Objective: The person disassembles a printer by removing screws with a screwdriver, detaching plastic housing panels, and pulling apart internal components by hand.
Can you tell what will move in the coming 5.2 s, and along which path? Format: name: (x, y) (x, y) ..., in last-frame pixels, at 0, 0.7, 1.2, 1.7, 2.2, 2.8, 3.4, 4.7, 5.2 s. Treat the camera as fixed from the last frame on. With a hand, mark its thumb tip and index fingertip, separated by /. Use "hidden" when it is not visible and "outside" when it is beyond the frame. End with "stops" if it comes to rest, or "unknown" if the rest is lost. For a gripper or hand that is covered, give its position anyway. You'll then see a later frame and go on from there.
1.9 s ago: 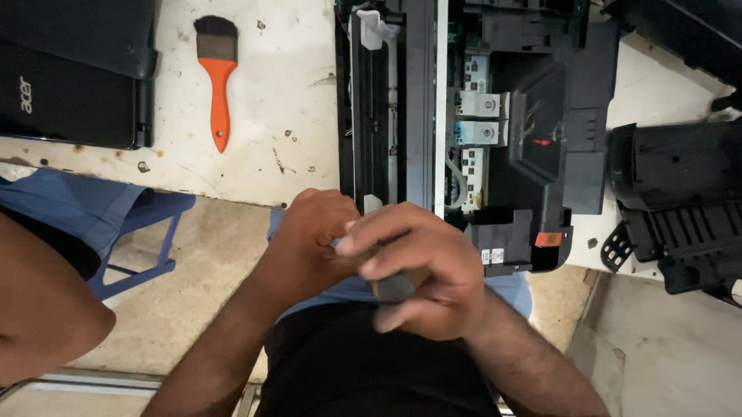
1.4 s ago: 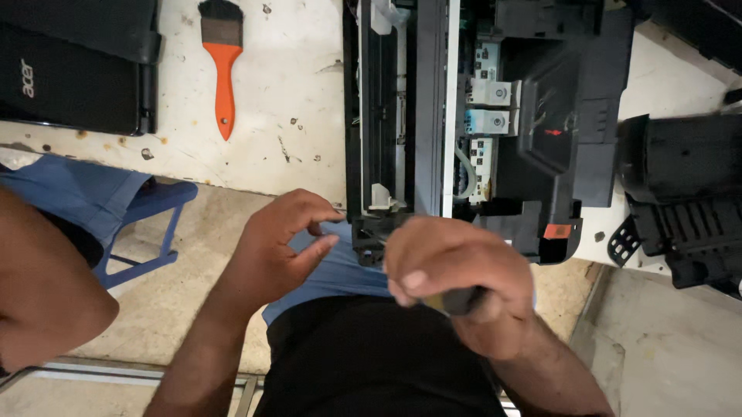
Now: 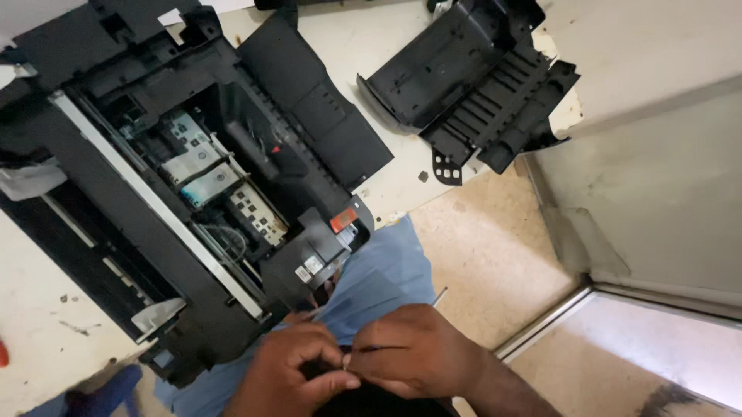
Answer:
yellow-handled screwdriver: (427, 315) (427, 304) (419, 168) (380, 154) (381, 151) (364, 194) (397, 188) (487, 230) (420, 264)
left hand: (359, 368)/(341, 369) (336, 359)/(335, 354) (82, 349)/(63, 332) (152, 315)/(136, 319) (156, 312)/(143, 323) (132, 318)/(121, 321) (135, 319)/(120, 313) (137, 318)/(113, 326) (139, 316)/(118, 327)
right hand: (355, 369)/(348, 360) (348, 357)/(348, 356) (400, 170)/(404, 179) (367, 159)/(371, 160) (367, 157)/(374, 163) (343, 197)/(351, 206) (369, 193)/(369, 198) (586, 225)/(555, 216) (507, 280)/(504, 271)

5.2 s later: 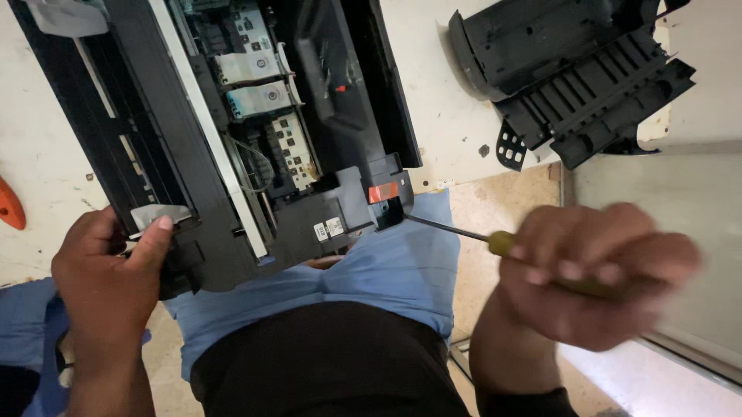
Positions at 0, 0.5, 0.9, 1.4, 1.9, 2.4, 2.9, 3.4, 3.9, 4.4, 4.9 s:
yellow-handled screwdriver: (516, 249) (451, 221) (444, 212) (440, 216) (453, 235) (420, 239) (442, 235) (461, 224) (437, 227) stops
left hand: (164, 221)/(140, 227) (166, 223)/(144, 217) (163, 223)/(142, 222) (165, 224)/(144, 223) (165, 220)/(144, 212) (162, 219)/(99, 197) (379, 230)/(392, 202) (420, 216)/(410, 211) (427, 226)/(384, 217) (413, 219)/(387, 211) (408, 214)/(398, 204)
right hand: (650, 299)/(622, 284) (514, 223)/(496, 233) (508, 207)/(491, 217) (492, 216)/(475, 224) (485, 275)/(477, 220) (466, 238)/(424, 241) (481, 219)/(429, 221) (455, 284)/(482, 206) (497, 211)/(468, 183) (482, 227)/(438, 189) (485, 232)/(432, 205)

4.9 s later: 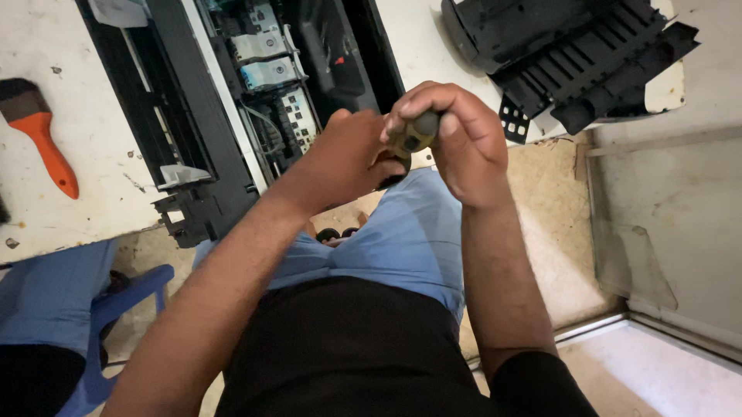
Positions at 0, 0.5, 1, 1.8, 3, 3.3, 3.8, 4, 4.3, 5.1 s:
yellow-handled screwdriver: (412, 133) (424, 140) (411, 149) (437, 149) (491, 269) (462, 264) (499, 134) (488, 125) (481, 119) (504, 120)
left hand: (404, 168)/(394, 159) (414, 175)/(386, 158) (407, 165)/(397, 153) (375, 171)/(373, 147) (436, 244)/(442, 249) (436, 245)/(440, 259) (377, 250)/(396, 236) (280, 268)/(295, 247) (262, 267)/(277, 248) (170, 250)/(177, 224)
right hand: (445, 121)/(405, 116) (455, 134)/(412, 92) (458, 122)/(405, 91) (501, 133)/(442, 129) (446, 271)/(447, 231) (428, 250)/(429, 238) (485, 128)/(489, 134) (461, 110)/(467, 113) (470, 115)/(477, 112) (490, 116)/(499, 116)

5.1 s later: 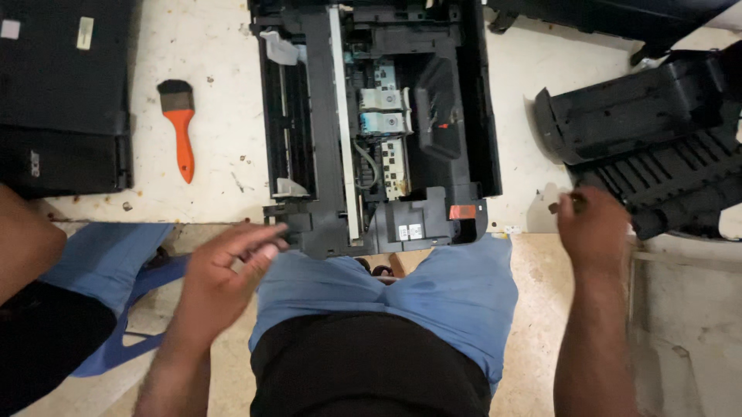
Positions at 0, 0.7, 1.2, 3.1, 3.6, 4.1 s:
black inkjet printer: (371, 118) (365, 115) (362, 123) (350, 127) (357, 130) (324, 135)
yellow-handled screwdriver: (576, 204) (498, 196) (513, 177) (509, 226) (499, 226) (504, 166)
left hand: (273, 249)/(283, 228) (267, 133)/(235, 143) (274, 164)/(242, 171) unknown
right hand: (563, 197)/(571, 198) (478, 193)/(493, 167) (496, 177)/(504, 172) (479, 218)/(492, 203) (466, 212)/(487, 206) (458, 114)/(466, 105)

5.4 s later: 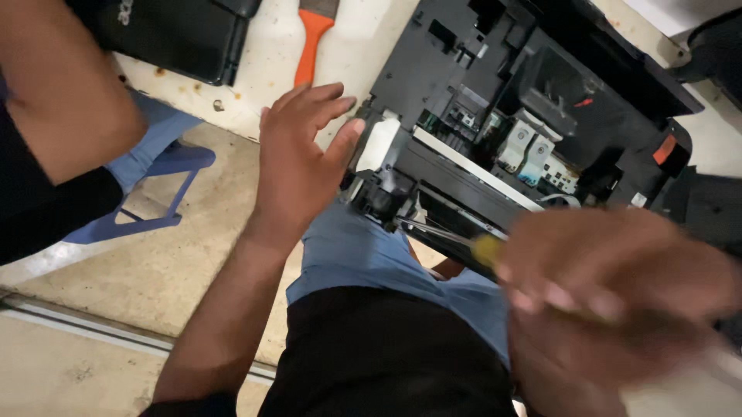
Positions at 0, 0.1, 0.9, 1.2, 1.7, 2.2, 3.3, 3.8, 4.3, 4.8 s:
yellow-handled screwdriver: (499, 254) (465, 243) (430, 232) (435, 236) (405, 229) (398, 235) (414, 230) (407, 234) (409, 236) (468, 269)
left hand: (357, 124)/(353, 103) (350, 131)/(348, 102) (396, 206)/(405, 218) (395, 219)/(401, 225) (378, 204)/(397, 226) (398, 235)/(368, 242) (390, 213)/(390, 227) (382, 216)/(380, 210) (382, 221)/(390, 222) (375, 235)/(385, 198)
right hand: (649, 293)/(622, 300) (591, 286)/(532, 278) (430, 232)/(424, 243) (433, 246)/(423, 248) (371, 266)/(418, 220) (417, 277)/(380, 248) (431, 299)/(430, 193) (430, 283)/(396, 207) (452, 284)/(401, 169) (480, 298)/(426, 264)

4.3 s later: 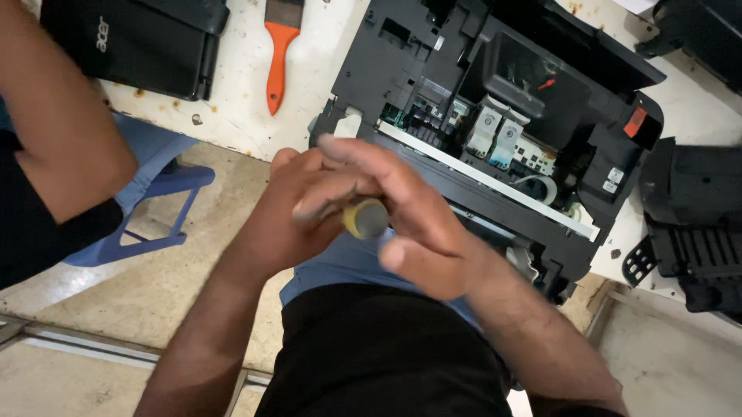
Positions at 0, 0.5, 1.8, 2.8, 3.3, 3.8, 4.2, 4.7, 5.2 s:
black inkjet printer: (482, 139) (482, 139) (482, 139) (482, 139) (482, 139) (482, 139) (481, 143) (478, 166) (489, 153)
yellow-handled screwdriver: (364, 218) (395, 233) hidden (640, 311) (629, 247) (595, 328) (577, 316) (623, 297) (704, 238)
left hand: (350, 211)/(358, 211) (341, 223)/(345, 186) (509, 383)/(493, 345) (478, 311)/(488, 300) unknown
right hand: (378, 247)/(331, 148) (396, 254)/(365, 235) unknown

